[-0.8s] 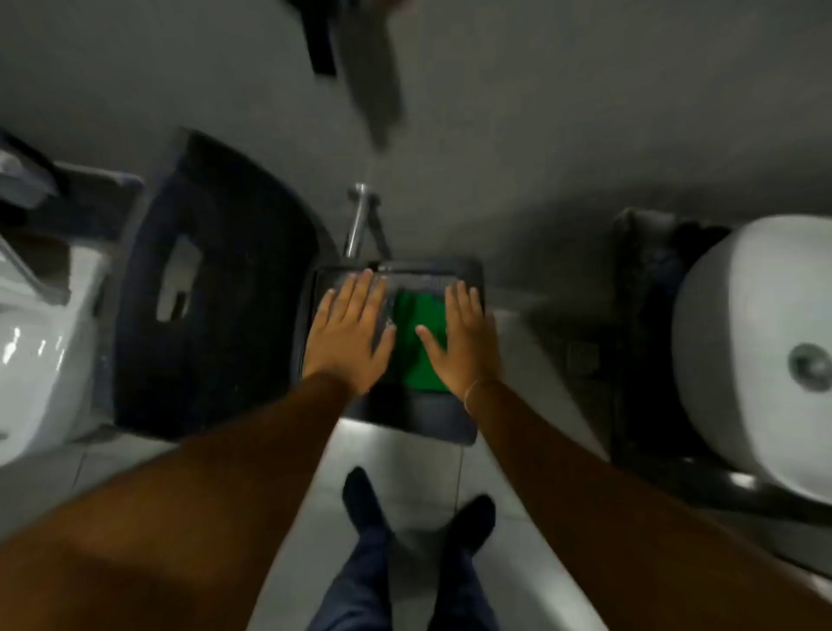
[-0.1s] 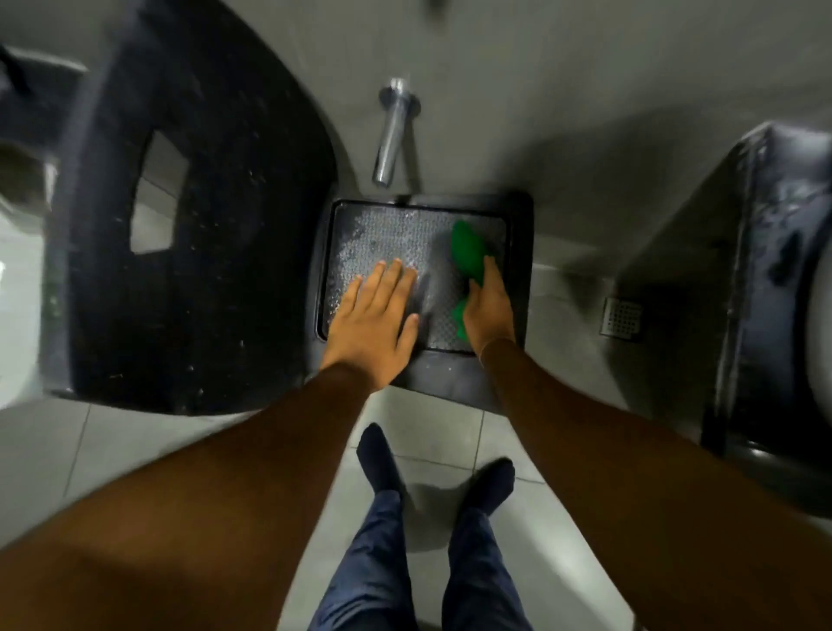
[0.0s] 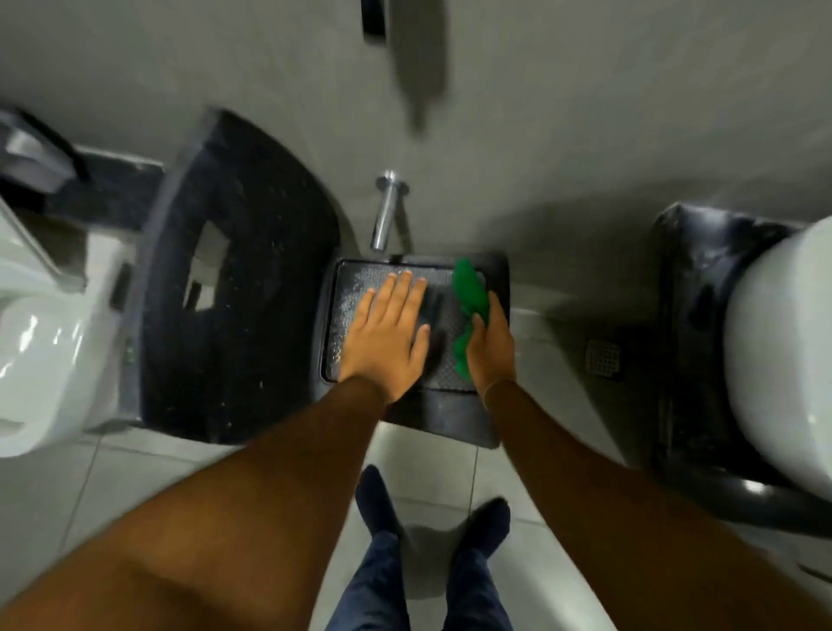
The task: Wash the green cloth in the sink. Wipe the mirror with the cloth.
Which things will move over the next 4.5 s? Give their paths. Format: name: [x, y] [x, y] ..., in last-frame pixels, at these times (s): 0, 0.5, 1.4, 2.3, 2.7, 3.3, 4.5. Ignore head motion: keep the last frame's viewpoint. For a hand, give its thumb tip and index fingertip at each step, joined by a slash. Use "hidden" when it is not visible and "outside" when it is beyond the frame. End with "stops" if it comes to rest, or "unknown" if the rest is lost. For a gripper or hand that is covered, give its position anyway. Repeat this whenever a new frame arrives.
green cloth: [469, 314] outside hidden hidden hidden hidden hidden
right hand: [479, 316]/[493, 293] outside unknown

